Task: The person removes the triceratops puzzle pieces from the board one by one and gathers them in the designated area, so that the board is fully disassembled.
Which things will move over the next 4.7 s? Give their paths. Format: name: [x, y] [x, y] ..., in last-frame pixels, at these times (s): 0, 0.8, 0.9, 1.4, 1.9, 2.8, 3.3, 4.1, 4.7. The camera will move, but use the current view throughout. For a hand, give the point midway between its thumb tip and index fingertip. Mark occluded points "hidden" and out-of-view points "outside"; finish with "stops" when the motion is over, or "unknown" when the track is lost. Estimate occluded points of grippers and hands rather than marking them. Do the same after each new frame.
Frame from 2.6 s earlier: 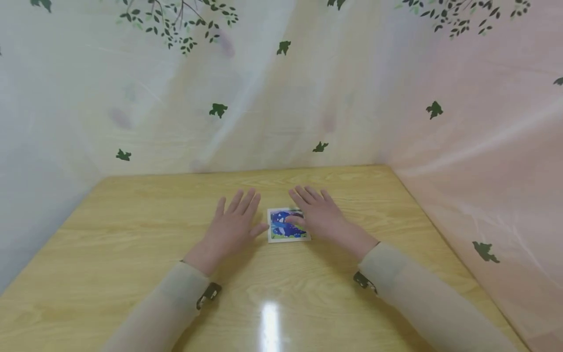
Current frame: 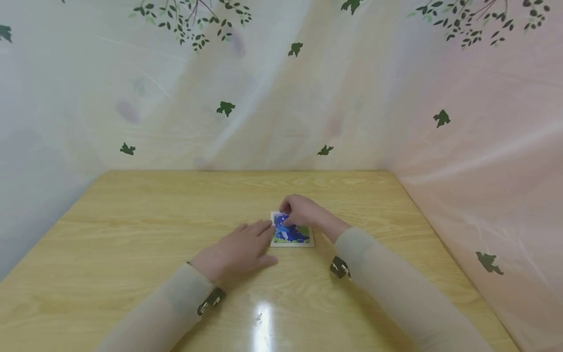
blue and white corner puzzle piece: [281, 218] [289, 210] [298, 207] [319, 209] [321, 214] stops
right hand: [283, 219] [291, 206] [299, 203] [318, 206] [320, 209] [319, 205] [292, 210] [287, 219] [286, 221]

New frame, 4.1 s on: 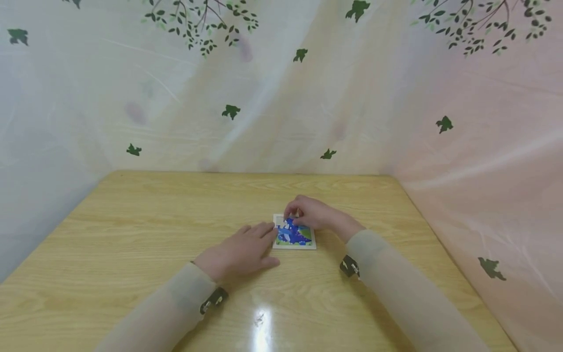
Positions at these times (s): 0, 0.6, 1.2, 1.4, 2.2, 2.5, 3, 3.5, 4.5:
dark blue edge puzzle piece: [291, 222] [291, 222] [291, 222] [292, 221] [293, 221] [293, 222] [293, 215] [323, 205] [336, 215]
right hand: [290, 221] [289, 223] [288, 219] [289, 219] [291, 222] [292, 225] [292, 217] [324, 202] [337, 213]

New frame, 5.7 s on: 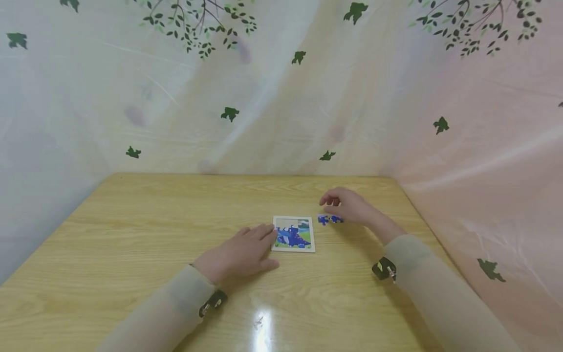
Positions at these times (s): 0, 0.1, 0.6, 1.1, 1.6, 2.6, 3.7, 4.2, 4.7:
teal and white corner puzzle piece: [304, 224] [304, 224] [304, 224] [304, 224] [304, 224] [304, 222] [312, 221] [319, 213] [320, 208]
right hand: [323, 208] [317, 209] [302, 218] [302, 222] [302, 222] [303, 221] [313, 223] [320, 213] [322, 209]

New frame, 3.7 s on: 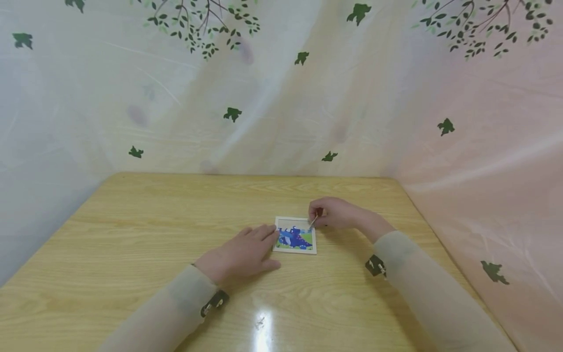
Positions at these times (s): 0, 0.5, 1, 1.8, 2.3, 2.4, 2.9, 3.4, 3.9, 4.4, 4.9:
teal and white corner puzzle piece: [313, 222] [321, 214] [322, 210] [341, 206] [356, 208] [357, 210] [355, 219] stops
right hand: [314, 224] [321, 214] [324, 210] [342, 204] [355, 204] [356, 207] [355, 216] [355, 217] [355, 218] [343, 202] [299, 217]

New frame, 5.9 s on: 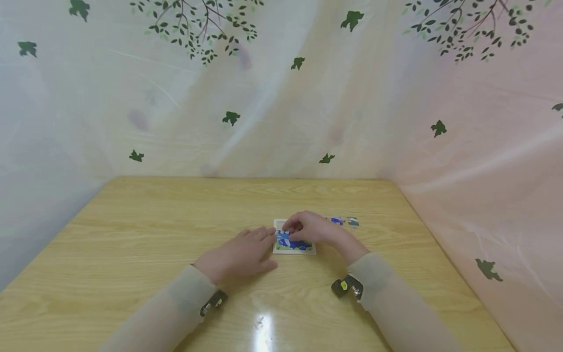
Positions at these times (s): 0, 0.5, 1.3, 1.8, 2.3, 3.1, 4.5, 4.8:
light blue edge puzzle piece: [282, 236] [283, 234] [284, 231] [287, 220] [310, 213] [324, 227] [325, 233] [325, 234]
right hand: [286, 234] [287, 234] [288, 230] [289, 221] [313, 212] [327, 226] [327, 231] [323, 224]

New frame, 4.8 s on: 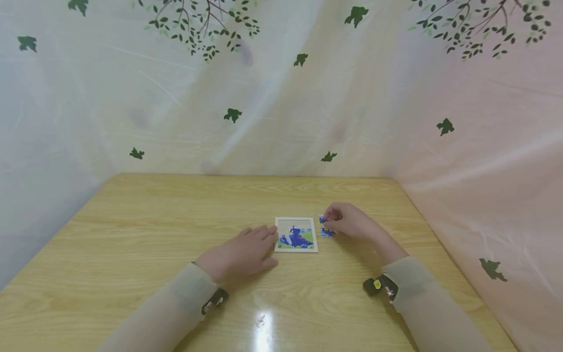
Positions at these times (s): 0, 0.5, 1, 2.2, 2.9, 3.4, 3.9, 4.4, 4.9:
dark blue center puzzle piece: [296, 235] [296, 235] [296, 235] [296, 234] [297, 233] [297, 231] [302, 225] [331, 221] [342, 230]
right hand: [325, 223] [311, 218] [295, 227] [297, 233] [296, 231] [296, 226] [304, 216] [334, 214] [344, 225]

